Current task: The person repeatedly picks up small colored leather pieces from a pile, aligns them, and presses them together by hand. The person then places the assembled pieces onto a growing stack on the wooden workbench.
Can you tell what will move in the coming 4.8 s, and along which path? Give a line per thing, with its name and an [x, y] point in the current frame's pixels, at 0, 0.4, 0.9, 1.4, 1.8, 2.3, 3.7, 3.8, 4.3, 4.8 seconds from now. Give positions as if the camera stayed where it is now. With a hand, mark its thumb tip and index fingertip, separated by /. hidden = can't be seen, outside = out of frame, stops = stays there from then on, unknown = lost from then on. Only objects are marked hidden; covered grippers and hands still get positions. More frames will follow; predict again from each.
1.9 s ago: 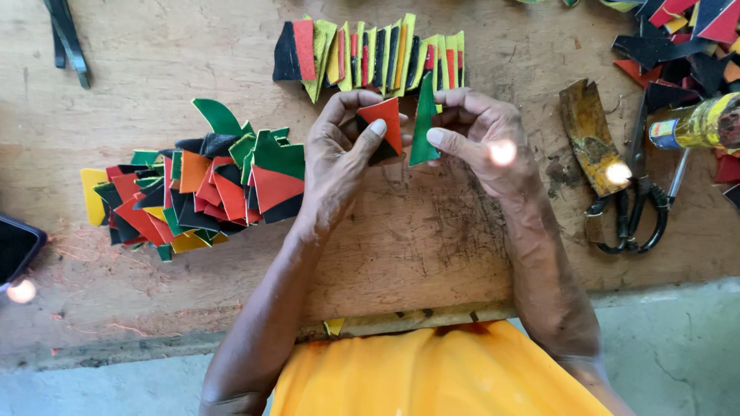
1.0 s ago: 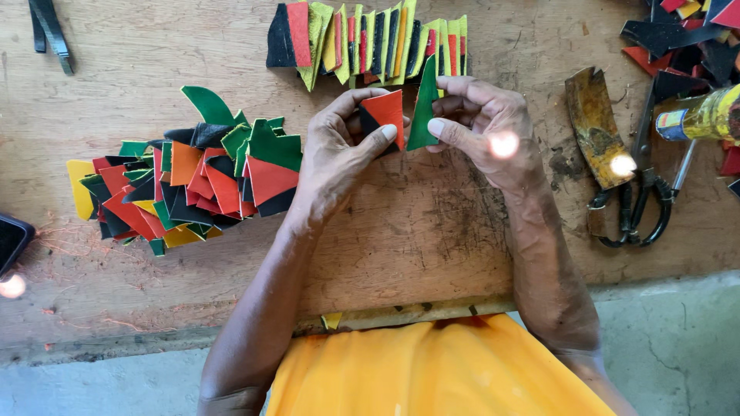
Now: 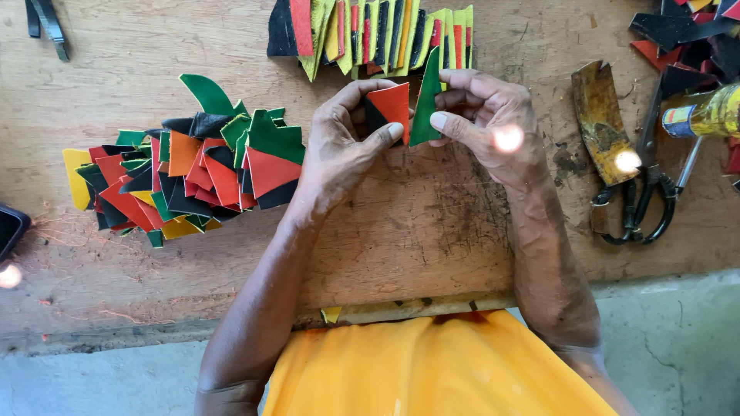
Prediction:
narrow green leather piece: [427, 104] [427, 104] [427, 105] [428, 102] [432, 99] [438, 92] [429, 97] [428, 98] [425, 94] [431, 92]
left hand: [403, 127]/[395, 88] [402, 128]/[395, 89] [404, 128]/[397, 90] [411, 137]/[399, 84] [407, 132]/[392, 80] [404, 133]/[397, 89] [404, 139]/[397, 85] [405, 141]/[397, 86] [408, 137]/[384, 71] [407, 136]/[392, 85]
right hand: [436, 118]/[438, 74] [438, 119]/[440, 74] [437, 119]/[434, 80] [437, 121]/[435, 86] [432, 132]/[441, 94] [431, 132]/[435, 103] [423, 135]/[428, 113] [423, 137]/[426, 115] [422, 132]/[426, 110] [423, 131]/[426, 114]

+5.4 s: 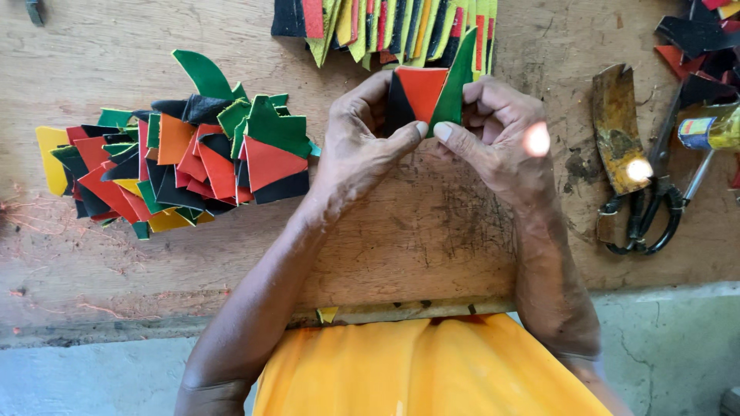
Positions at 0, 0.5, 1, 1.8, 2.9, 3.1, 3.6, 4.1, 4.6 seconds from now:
orange and black leather piece: [416, 96] [417, 93] [414, 105] [417, 102] [414, 124] [414, 127] [416, 126] [415, 128] [414, 137]
narrow green leather piece: [454, 87] [458, 86] [453, 92] [457, 93] [450, 114] [449, 117] [454, 115] [452, 118] [450, 122]
left hand: [429, 125]/[424, 77] [428, 122]/[425, 89] [431, 126]/[429, 78] [429, 121]/[426, 89] [434, 128]/[431, 88] [435, 134]/[432, 94] [430, 125]/[432, 95] [436, 127]/[435, 92] [427, 117]/[428, 87]
right hand: [440, 128]/[448, 105] [449, 118]/[452, 105] [442, 126]/[448, 113] [450, 120]/[453, 107] [453, 121]/[457, 119] [452, 123]/[455, 123] [457, 117]/[465, 98] [454, 115]/[459, 101] [448, 117]/[454, 98]

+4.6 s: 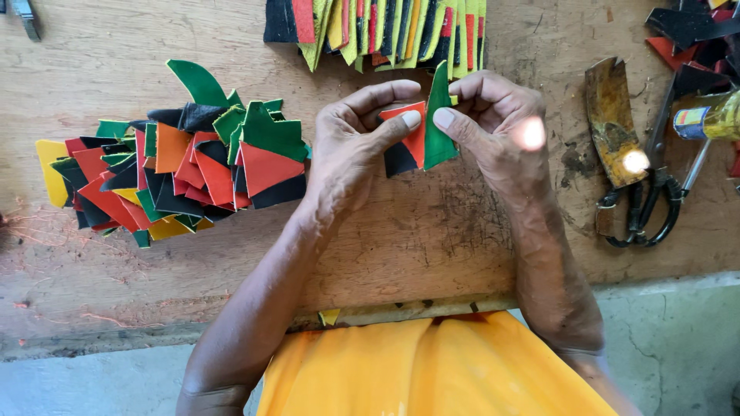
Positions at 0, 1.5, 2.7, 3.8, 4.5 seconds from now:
orange and black leather piece: [404, 136] [414, 137] [408, 111] [423, 108] [414, 150]
narrow green leather piece: [439, 120] [439, 113] [439, 96] [460, 99] [426, 117]
left hand: [415, 116]/[416, 85] [420, 115]/[421, 96] [430, 126]/[418, 79] [432, 130]/[421, 84] [416, 139]/[424, 107]
right hand: [437, 115]/[442, 96] [439, 109]/[441, 104] [440, 122]/[441, 110] [448, 131]/[445, 105] [508, 145]/[530, 126]

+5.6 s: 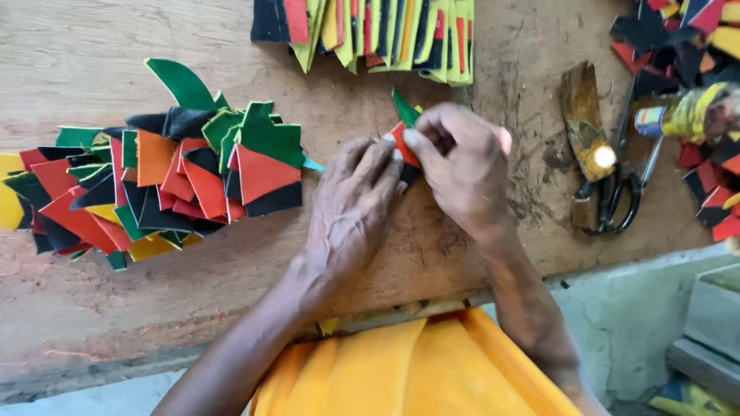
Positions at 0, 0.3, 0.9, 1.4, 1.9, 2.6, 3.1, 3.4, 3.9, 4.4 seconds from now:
orange and black leather piece: [404, 150] [404, 150] [404, 150] [404, 150] [404, 150] [404, 150] [404, 150] [404, 150] [411, 147] [293, 161]
narrow green leather piece: [406, 110] [406, 110] [406, 110] [406, 110] [406, 110] [406, 110] [406, 110] [406, 110] [444, 134] [307, 125]
small black rectangular block: hidden hidden hidden [477, 151] hidden hidden hidden [474, 169] [487, 170] [500, 171]
left hand: [399, 193]/[398, 158] [391, 195]/[396, 160] [391, 195]/[398, 160] [402, 191]/[397, 151] [403, 193]/[383, 111] [401, 189]/[363, 94] [393, 188]/[367, 93] [400, 193]/[396, 131] [405, 172]/[391, 128] [410, 192]/[420, 175]
right hand: [415, 142]/[426, 142] [417, 144]/[426, 144] [415, 143]/[427, 141] [473, 133]/[480, 135] [434, 164]/[441, 163] [390, 145]/[395, 139] [389, 152]/[403, 151] [479, 167]/[484, 158] [438, 158]/[445, 132] [325, 161]/[315, 111]

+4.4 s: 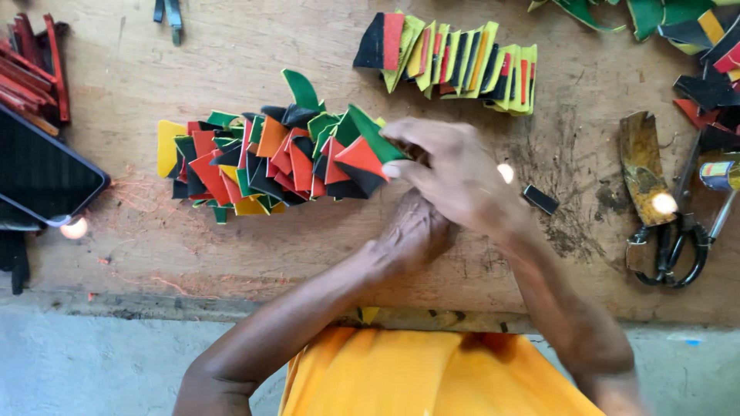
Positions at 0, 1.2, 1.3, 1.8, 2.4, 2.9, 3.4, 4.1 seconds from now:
orange and black leather piece: [361, 165] [330, 177] stops
narrow green leather piece: [377, 136] [342, 145] stops
black and red square leather piece: hidden hidden hidden [618, 81] [483, 132] [474, 117] [452, 116] [453, 117]
wide pointed green leather piece: hidden hidden hidden [646, 51] [497, 143] [588, 105] [518, 115] [496, 111]
left hand: [453, 214]/[464, 200] [547, 136]/[574, 62] [546, 129]/[564, 46] [560, 135]/[575, 71] [480, 131]/[487, 93] [462, 122]/[467, 105] [453, 115]/[451, 95] [451, 120]/[456, 97]
right hand: [386, 166]/[385, 127] [546, 110]/[551, 98] [551, 111]/[556, 95] [635, 98]/[636, 93] [493, 151]/[493, 136] [575, 109]/[589, 98] [518, 131]/[532, 113] [499, 149]/[510, 106]

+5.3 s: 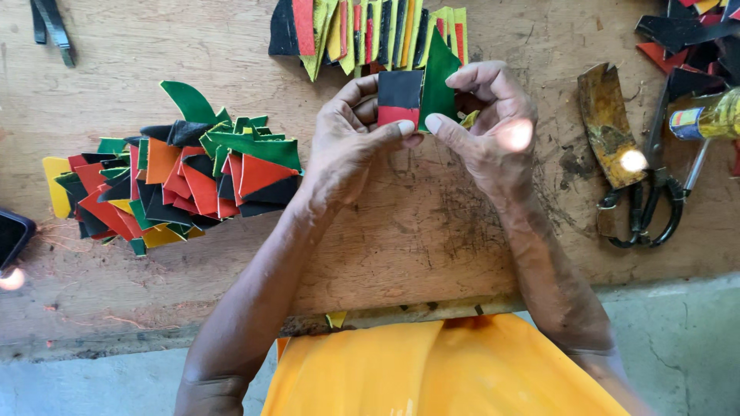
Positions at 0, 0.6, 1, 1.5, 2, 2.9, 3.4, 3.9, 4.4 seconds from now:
black and red square leather piece: [399, 99] [398, 97] [399, 98] [401, 103] [402, 106] [397, 118] [396, 123] [395, 138] [396, 137]
wide pointed green leather piece: [439, 83] [447, 80] [449, 84] [448, 89] [447, 91] [439, 104] [438, 108] [434, 119] [436, 117]
left hand: [410, 119]/[396, 77] [406, 119]/[396, 81] [408, 119]/[392, 77] [413, 127]/[395, 81] [414, 125]/[403, 83] [410, 127]/[403, 83] [414, 131]/[405, 88] [409, 131]/[406, 85] [413, 134]/[403, 92]
right hand: [427, 122]/[454, 88] [431, 117]/[462, 76] [429, 120]/[434, 97] [433, 125]/[436, 113] [435, 124]/[438, 116] [432, 128]/[428, 121] [431, 130]/[430, 128] [431, 128]/[428, 136] [432, 128]/[426, 129]

